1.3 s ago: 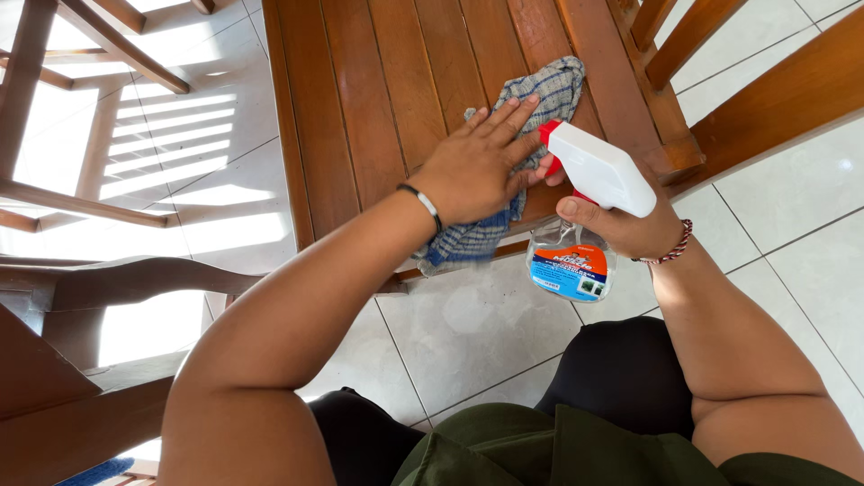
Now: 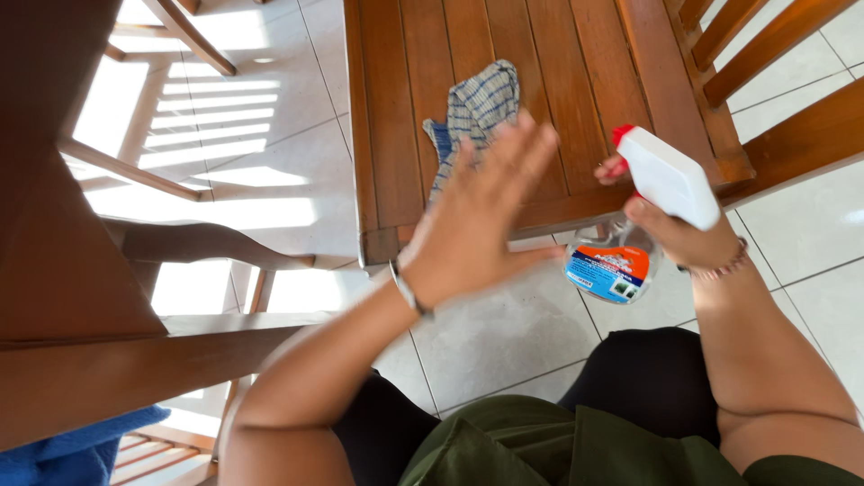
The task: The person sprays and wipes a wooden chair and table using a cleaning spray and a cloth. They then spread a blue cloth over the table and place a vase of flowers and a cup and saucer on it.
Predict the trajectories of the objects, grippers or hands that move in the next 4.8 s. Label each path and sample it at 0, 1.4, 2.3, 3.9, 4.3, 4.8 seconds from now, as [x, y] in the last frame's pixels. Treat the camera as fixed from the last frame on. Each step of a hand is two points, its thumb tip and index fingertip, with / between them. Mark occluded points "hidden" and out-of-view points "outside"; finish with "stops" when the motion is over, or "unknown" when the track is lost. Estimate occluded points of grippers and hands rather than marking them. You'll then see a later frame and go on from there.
spray bottle with white and red head: [635, 219] [349, 303] [361, 301] [366, 295] stops
blue and grey checkered cloth: [473, 121] [377, 110] [571, 103] hidden [399, 115] [408, 208]
left hand: [564, 257]/[543, 135] [372, 284]/[364, 219] [389, 291]/[377, 224] [394, 290]/[375, 228] stops
right hand: [628, 204]/[613, 148] [385, 139]/[357, 98] [507, 57]/[539, 27] unknown

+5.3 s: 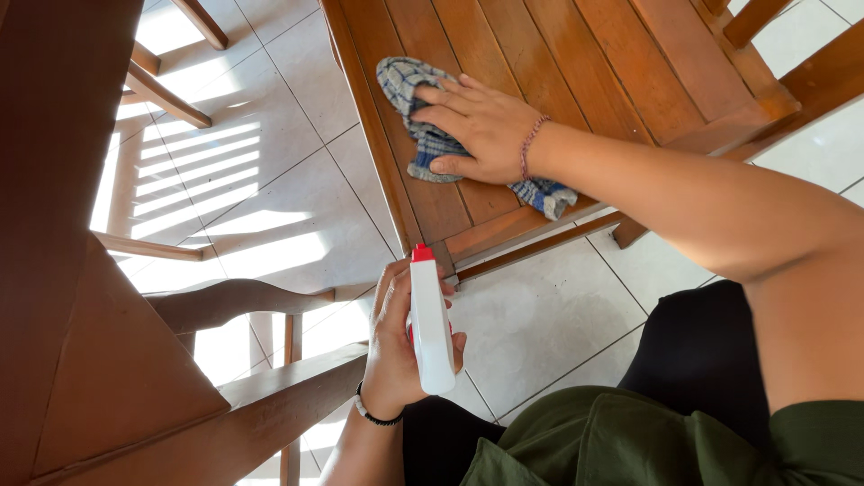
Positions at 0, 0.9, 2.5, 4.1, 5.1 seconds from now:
spray bottle with white and red head: [432, 331] [453, 308] [466, 314] [472, 313] [474, 311]
blue and grey checkered cloth: [445, 132] [448, 44] [418, 76] [479, 90] [602, 113]
left hand: [462, 330]/[437, 261] [471, 320]/[466, 257] [480, 329]/[471, 265] [493, 320]/[485, 264] [488, 318]/[484, 263]
right hand: [445, 155]/[434, 106] [408, 26]/outside [373, 77]/[384, 18] [413, 101]/[432, 40] [567, 112]/[562, 64]

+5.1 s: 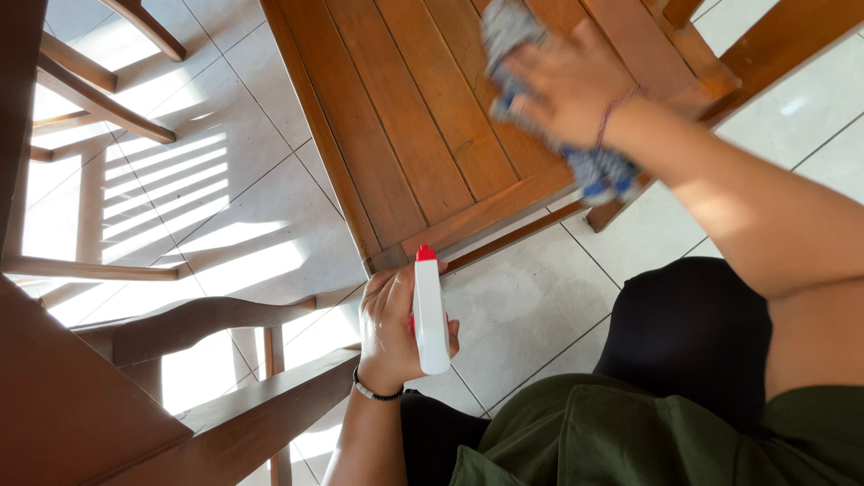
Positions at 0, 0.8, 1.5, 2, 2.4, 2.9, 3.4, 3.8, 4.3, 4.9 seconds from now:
spray bottle with white and red head: [431, 317] [428, 322] [434, 316] [437, 313] [441, 308] [442, 308] [437, 311] [434, 315] [431, 311] [434, 298]
blue and grey checkered cloth: [547, 105] [487, 152] [379, 222] [354, 84] [446, 52] [574, 79] [561, 100] [469, 206] [540, 153] [510, 182]
left hand: [447, 322]/[436, 269] [445, 325]/[435, 270] [451, 324]/[429, 266] [448, 322]/[433, 270] [448, 317]/[433, 265] [453, 321]/[436, 265] [455, 323]/[435, 260] [453, 326]/[433, 263] [448, 325]/[438, 266] [465, 291]/[438, 239]
right hand: [511, 107]/[503, 58] [489, 187]/[484, 120] [375, 223]/[343, 196] [327, 85]/[315, 42] outside [506, 42]/[517, 1] [513, 95]/[502, 48] [508, 254]/[478, 213] [549, 198]/[541, 154] [527, 209]/[532, 189]

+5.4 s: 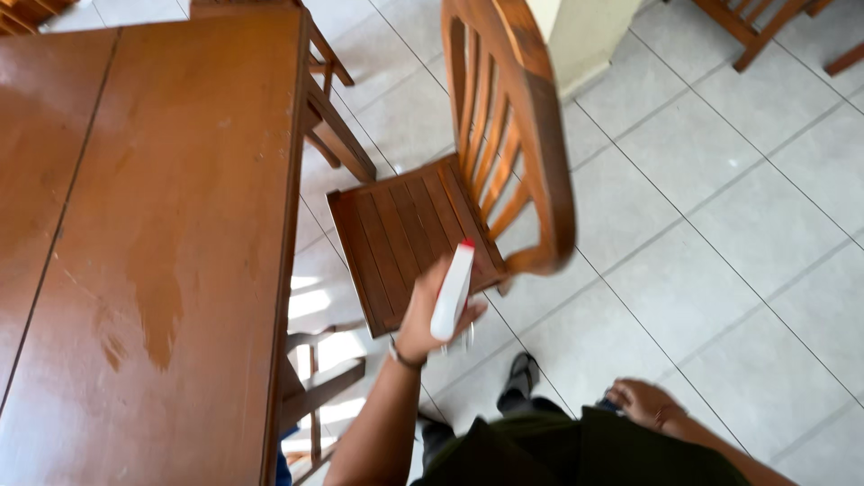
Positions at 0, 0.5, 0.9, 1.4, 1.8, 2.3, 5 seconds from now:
spray bottle with white and red head: [454, 300] [502, 244] [442, 205] [344, 192] [346, 182] [341, 180] outside
blue and grey checkered cloth: [610, 405] [682, 360] [564, 194] [530, 98] [508, 68] [509, 116] [494, 374]
left hand: [481, 308]/[474, 269] [541, 211]/[534, 196] [479, 196]/[480, 174] [371, 181]/[375, 159] [372, 172]/[374, 149] [366, 171]/[369, 147] outside
right hand: [599, 391]/[607, 396] [710, 326]/[702, 336] [564, 224]/[587, 198] [498, 24]/[498, 8] [495, 118]/[504, 104] [495, 142]/[520, 140] [377, 297]/[376, 278]

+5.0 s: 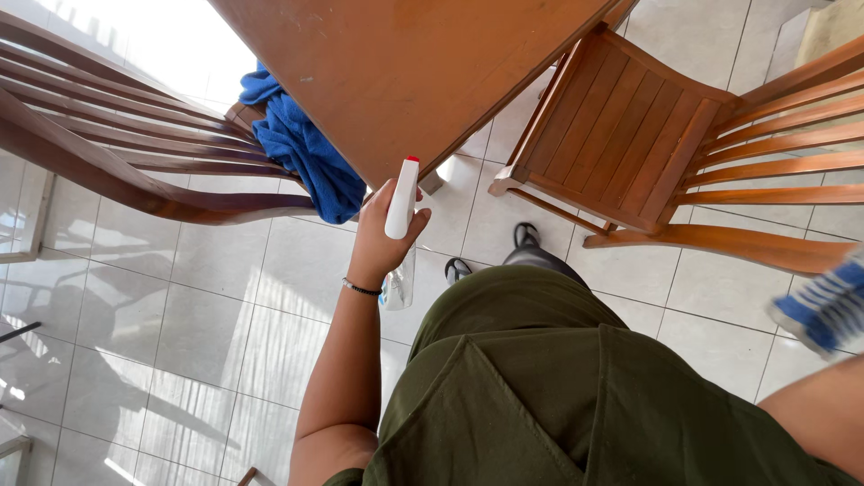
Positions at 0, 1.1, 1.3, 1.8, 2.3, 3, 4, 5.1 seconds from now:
spray bottle with white and red head: [400, 229] [373, 138] [347, 139] [342, 124] [341, 120] [344, 122] stops
blue and grey checkered cloth: [826, 308] [405, 107] [424, 76] [429, 108] outside outside outside outside
left hand: [429, 213]/[416, 195] [392, 131]/[374, 127] [367, 124]/[349, 110] [354, 106]/[328, 102] [350, 106]/[323, 100] [354, 105]/[326, 102] [353, 116]/[318, 107] [350, 116]/[323, 107]
right hand: [793, 159]/[803, 142] [409, 128]/[398, 114] [431, 95]/[421, 80] [448, 118]/[436, 91] outside outside [484, 45]/[485, 8] outside

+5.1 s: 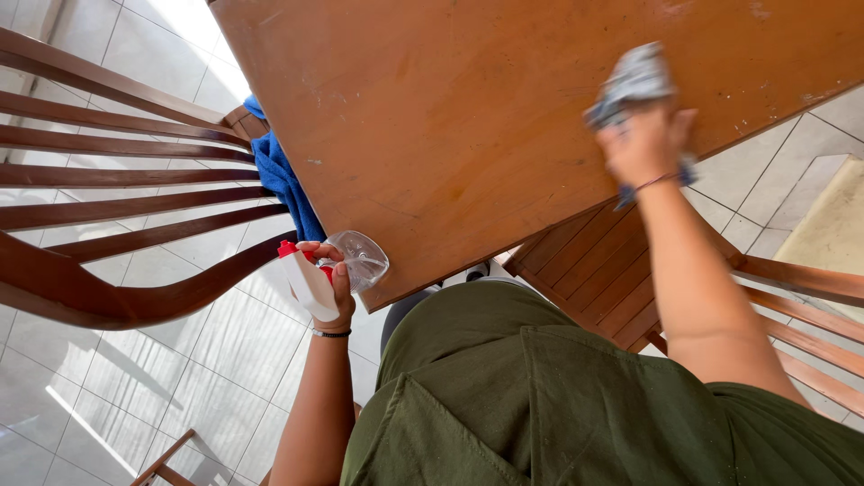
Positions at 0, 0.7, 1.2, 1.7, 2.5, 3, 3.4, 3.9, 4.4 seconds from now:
blue and grey checkered cloth: [637, 105] [519, 155] [430, 205] [429, 211] [427, 219] [459, 173] [468, 167] [437, 172] [408, 231]
right hand: [605, 134]/[621, 96] [507, 192]/[506, 163] [434, 234]/[423, 199] unknown

